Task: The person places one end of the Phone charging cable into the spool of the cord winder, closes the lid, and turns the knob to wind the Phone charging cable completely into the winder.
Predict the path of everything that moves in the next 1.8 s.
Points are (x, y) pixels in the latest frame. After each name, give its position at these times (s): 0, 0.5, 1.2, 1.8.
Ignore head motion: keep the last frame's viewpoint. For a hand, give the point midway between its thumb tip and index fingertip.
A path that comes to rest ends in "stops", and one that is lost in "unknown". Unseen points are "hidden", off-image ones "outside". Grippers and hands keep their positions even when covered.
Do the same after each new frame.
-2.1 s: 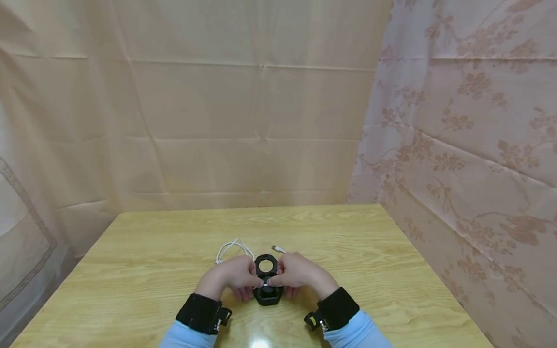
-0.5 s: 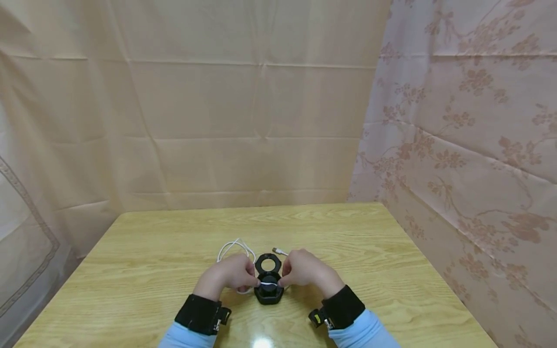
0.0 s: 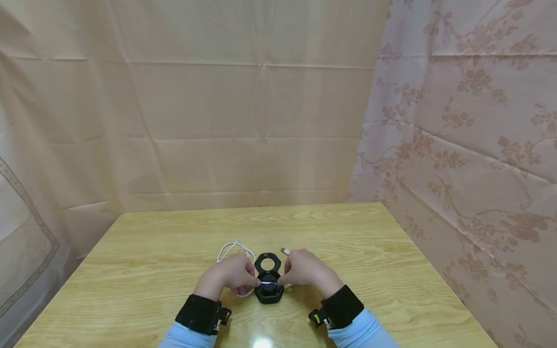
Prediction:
left hand: (256, 286) (257, 287) (256, 275) (260, 243)
right hand: (284, 282) (284, 281) (285, 264) (277, 251)

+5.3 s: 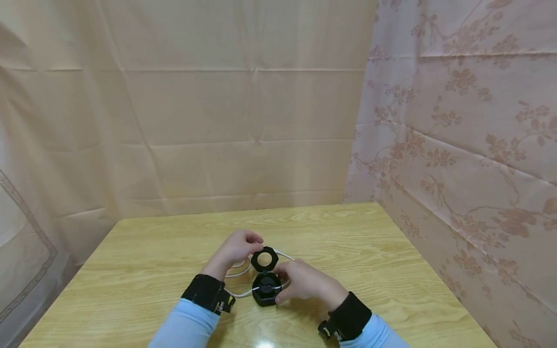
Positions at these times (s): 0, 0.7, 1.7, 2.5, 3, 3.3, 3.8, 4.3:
left hand: (264, 245) (260, 256) (264, 278) (268, 288) (264, 276) (262, 273) (264, 283) (265, 290)
right hand: (274, 290) (276, 290) (277, 293) (277, 292) (279, 282) (277, 276) (272, 281) (271, 285)

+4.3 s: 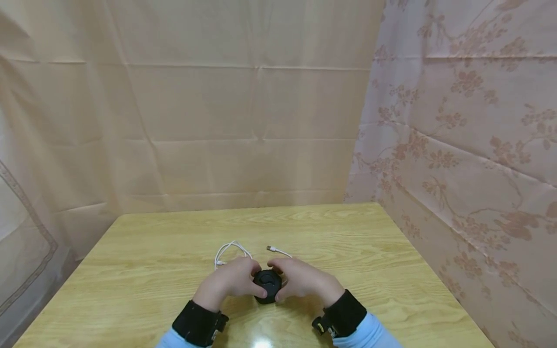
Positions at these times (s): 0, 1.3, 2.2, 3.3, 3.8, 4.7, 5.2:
black cord winder: (267, 286) (267, 287) (267, 287) (271, 286) (272, 286) (264, 270) (259, 253)
white phone charging cable: (232, 245) (232, 245) (232, 245) (232, 255) (233, 255) (232, 245) (281, 257)
left hand: (265, 287) (265, 284) (269, 274) (272, 287) (271, 288) (265, 270) (261, 252)
right hand: (272, 282) (273, 283) (281, 254) (284, 275) (284, 280) (285, 247) (287, 238)

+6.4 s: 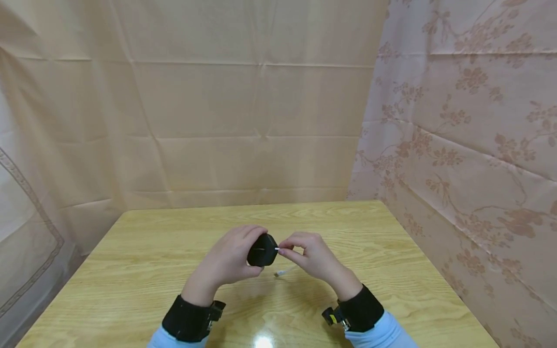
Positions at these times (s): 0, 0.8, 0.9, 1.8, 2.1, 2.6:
black cord winder: (262, 250) (243, 237) (241, 236) (242, 231) (254, 236) (266, 246)
white phone charging cable: (284, 271) (273, 233) (273, 231) (251, 275) (257, 277) (266, 279)
left hand: (267, 249) (246, 237) (243, 235) (245, 230) (257, 234) (269, 243)
right hand: (280, 252) (292, 240) (293, 238) (299, 229) (299, 225) (286, 244)

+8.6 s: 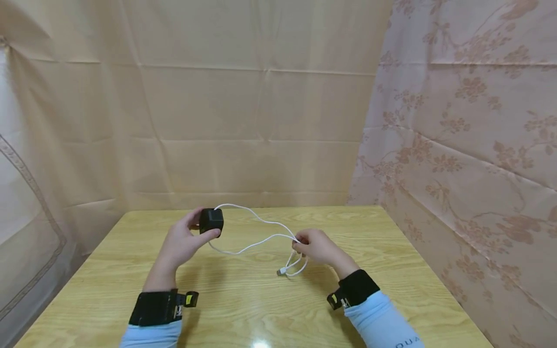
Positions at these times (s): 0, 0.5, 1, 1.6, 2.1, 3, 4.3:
black cord winder: (211, 221) (199, 221) (195, 225) (191, 225) (194, 226) (201, 229) (225, 229)
white phone charging cable: (270, 235) (274, 231) (274, 231) (275, 237) (279, 239) (279, 249) (272, 263)
left hand: (212, 219) (202, 217) (198, 219) (193, 218) (195, 219) (203, 223) (230, 226)
right hand: (295, 248) (310, 236) (323, 236) (332, 246) (335, 247) (331, 257) (318, 245)

